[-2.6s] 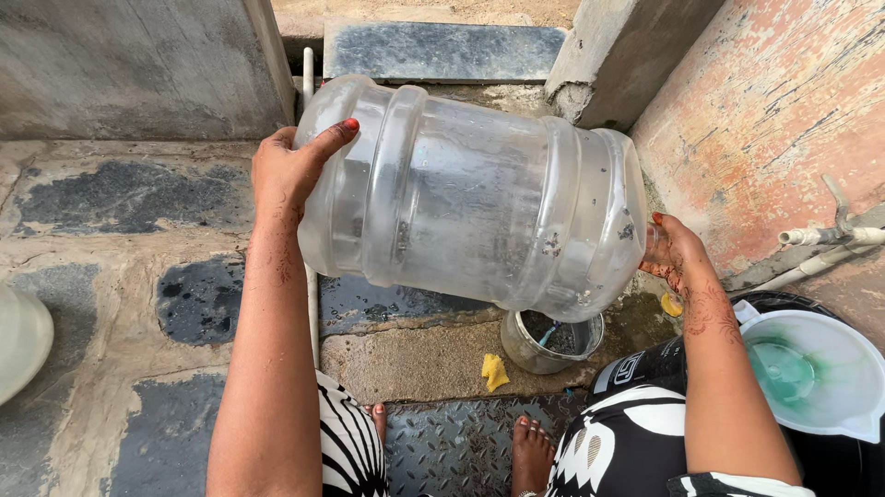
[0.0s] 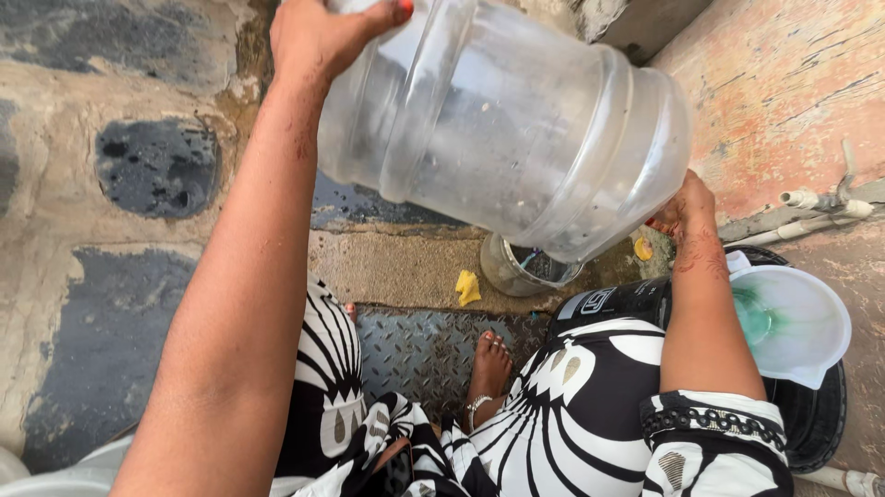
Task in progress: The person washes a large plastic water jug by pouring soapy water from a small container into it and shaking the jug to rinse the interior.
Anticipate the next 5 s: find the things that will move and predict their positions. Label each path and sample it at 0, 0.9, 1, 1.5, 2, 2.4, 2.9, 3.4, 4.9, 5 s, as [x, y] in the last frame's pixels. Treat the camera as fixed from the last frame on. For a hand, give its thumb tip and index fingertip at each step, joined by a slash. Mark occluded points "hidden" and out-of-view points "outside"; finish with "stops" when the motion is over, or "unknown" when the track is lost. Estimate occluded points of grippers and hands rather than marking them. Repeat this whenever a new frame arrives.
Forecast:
large clear plastic water jug: [505, 121] [594, 82] [600, 93] [605, 128] [574, 162] [574, 166] [553, 96] outside [490, 142] [495, 125]
right hand: [677, 165]/[661, 168] outside outside/[853, 46] [854, 35]/[821, 49] [784, 46]/[750, 67] [829, 21]/[780, 44] [857, 108]/[836, 111] [648, 131]/[628, 138] [651, 188]/[630, 204] [649, 185]/[625, 211]

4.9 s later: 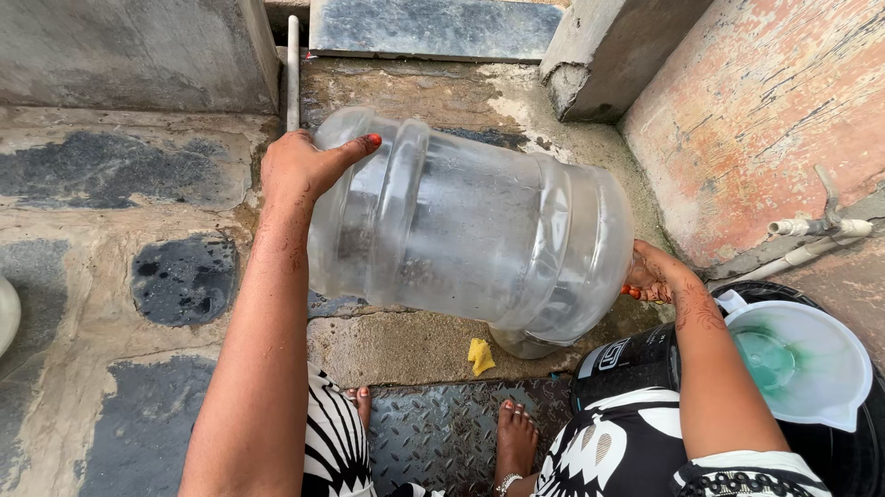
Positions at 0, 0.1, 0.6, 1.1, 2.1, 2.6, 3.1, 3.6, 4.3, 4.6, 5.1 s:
large clear plastic water jug: [470, 228] [472, 213] [469, 228] [485, 202] [478, 209] [475, 211] [479, 223] [472, 235] [470, 225] [469, 207] [477, 168]
left hand: [375, 149]/[316, 155] [378, 147]/[321, 146] [380, 154]/[325, 153] [385, 142]/[336, 132] [378, 140]/[329, 113] [372, 142]/[320, 130] [372, 142]/[318, 135] [372, 146]/[317, 150] [367, 143]/[308, 155] [364, 128]/[312, 133] [337, 89]/[309, 111]
right hand: [637, 244]/[622, 261] [635, 241]/[618, 269] [627, 252]/[619, 276] [650, 239]/[635, 244] [650, 237]/[632, 240] [641, 243]/[626, 252] [637, 247]/[625, 254] [632, 246]/[620, 256] [630, 240]/[610, 267] [641, 232]/[621, 251] [665, 207]/[647, 209]

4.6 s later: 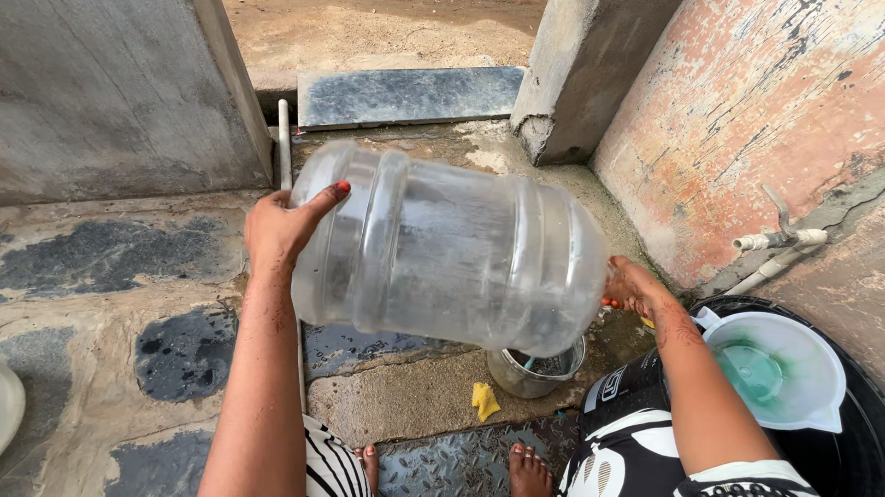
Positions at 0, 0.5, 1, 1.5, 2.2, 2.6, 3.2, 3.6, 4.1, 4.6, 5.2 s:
large clear plastic water jug: [449, 251] [451, 216] [471, 169] [454, 283] [452, 272] [470, 186] [455, 259] [460, 241] [456, 266] [438, 273] [425, 256]
left hand: [344, 194]/[300, 201] [317, 166]/[295, 184] [295, 160]/[289, 134] [361, 219]/[313, 232] [359, 218]/[313, 228] [308, 181]/[307, 156] [355, 198]/[298, 204] [356, 198]/[315, 197] [362, 212]/[319, 221] [351, 216]/[304, 223] [310, 181]/[269, 198]
right hand: [615, 259]/[601, 278] [633, 234]/[618, 237] [670, 220]/[648, 210] [614, 275]/[604, 288] [612, 270]/[603, 300] [660, 235]/[638, 232] [617, 254]/[601, 280] [620, 258]/[606, 274] [615, 267]/[609, 308] [599, 273]/[599, 311] [613, 244]/[601, 269]

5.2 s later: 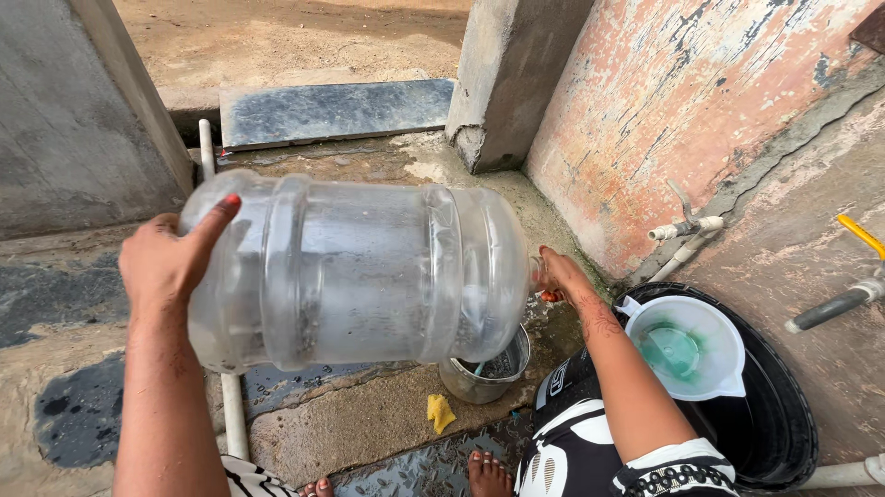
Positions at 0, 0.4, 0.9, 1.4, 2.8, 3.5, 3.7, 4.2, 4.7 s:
large clear plastic water jug: [362, 273] [334, 224] [334, 239] [365, 295] [383, 300] [382, 305] [386, 303] [372, 265] [369, 277]
left hand: [226, 208]/[183, 227] [136, 191]/[153, 204] [183, 199]/[155, 206] [251, 239]/[195, 252] [267, 245]/[219, 263] [266, 248]/[223, 267] [268, 246]/[226, 264] [234, 230]/[208, 229] [249, 231]/[199, 243]
right hand: [548, 245]/[539, 269] [549, 222]/[529, 243] [528, 234]/[522, 250] [533, 254]/[526, 280] [537, 264]/[541, 293] [541, 269]/[540, 295] [548, 273]/[545, 292] [546, 252]/[540, 259] [530, 256]/[524, 272]

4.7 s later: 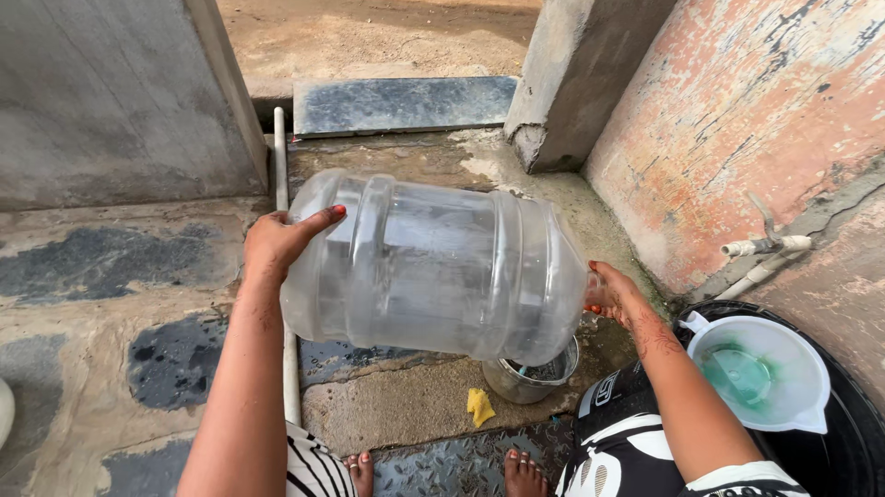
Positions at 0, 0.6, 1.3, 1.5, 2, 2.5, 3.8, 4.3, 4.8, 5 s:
large clear plastic water jug: [436, 268] [433, 268] [436, 265] [443, 258] [444, 280] [448, 254] [442, 288] [444, 292] [458, 182] [447, 220]
left hand: [339, 213]/[292, 222] [335, 219]/[296, 232] [334, 216]/[298, 233] [344, 214]/[307, 226] [338, 227]/[306, 240] [345, 209]/[291, 216] [344, 234]/[298, 255] [343, 236]/[298, 256] [238, 172]/[241, 150] [310, 189]/[274, 172]
right hand: [595, 262]/[586, 279] [592, 275]/[585, 278] [595, 264]/[590, 283] [604, 263]/[597, 278] [608, 270]/[601, 288] [632, 257]/[611, 267] [603, 271]/[600, 284] [603, 276]/[596, 312] [660, 220]/[640, 215] [644, 229]/[626, 230]

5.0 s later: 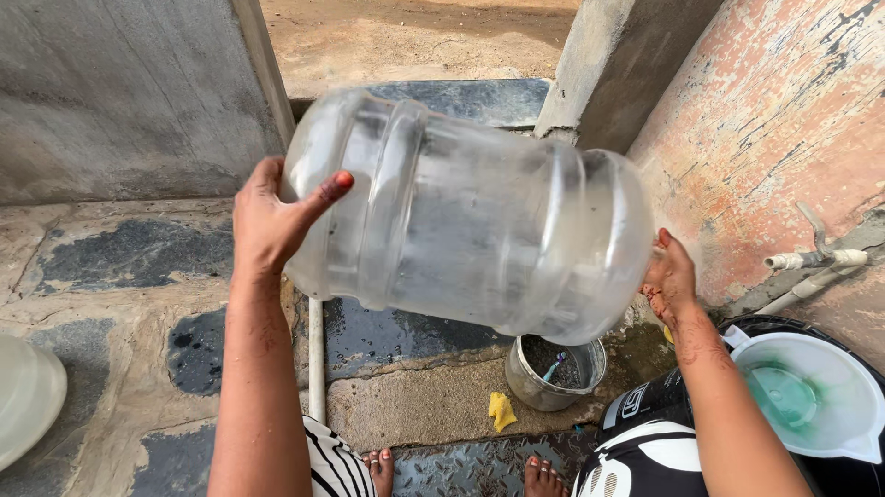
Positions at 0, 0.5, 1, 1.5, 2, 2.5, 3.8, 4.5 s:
large clear plastic water jug: [467, 218] [472, 189] [463, 266] [466, 252] [473, 213] [467, 279] [482, 189] [468, 180]
left hand: [336, 184]/[302, 166] [321, 169]/[295, 144] [366, 206]/[310, 210] [366, 200]/[318, 200] [318, 176]/[315, 177] [371, 215]/[316, 224] [321, 178]/[300, 152] [266, 156]/[265, 152]
right hand: [668, 233]/[649, 233] [677, 222]/[657, 230] [629, 280]/[614, 288] [630, 274]/[617, 293] [667, 244]/[646, 243] [627, 273]/[618, 277] [698, 232]/[670, 225] [680, 231]/[648, 219]

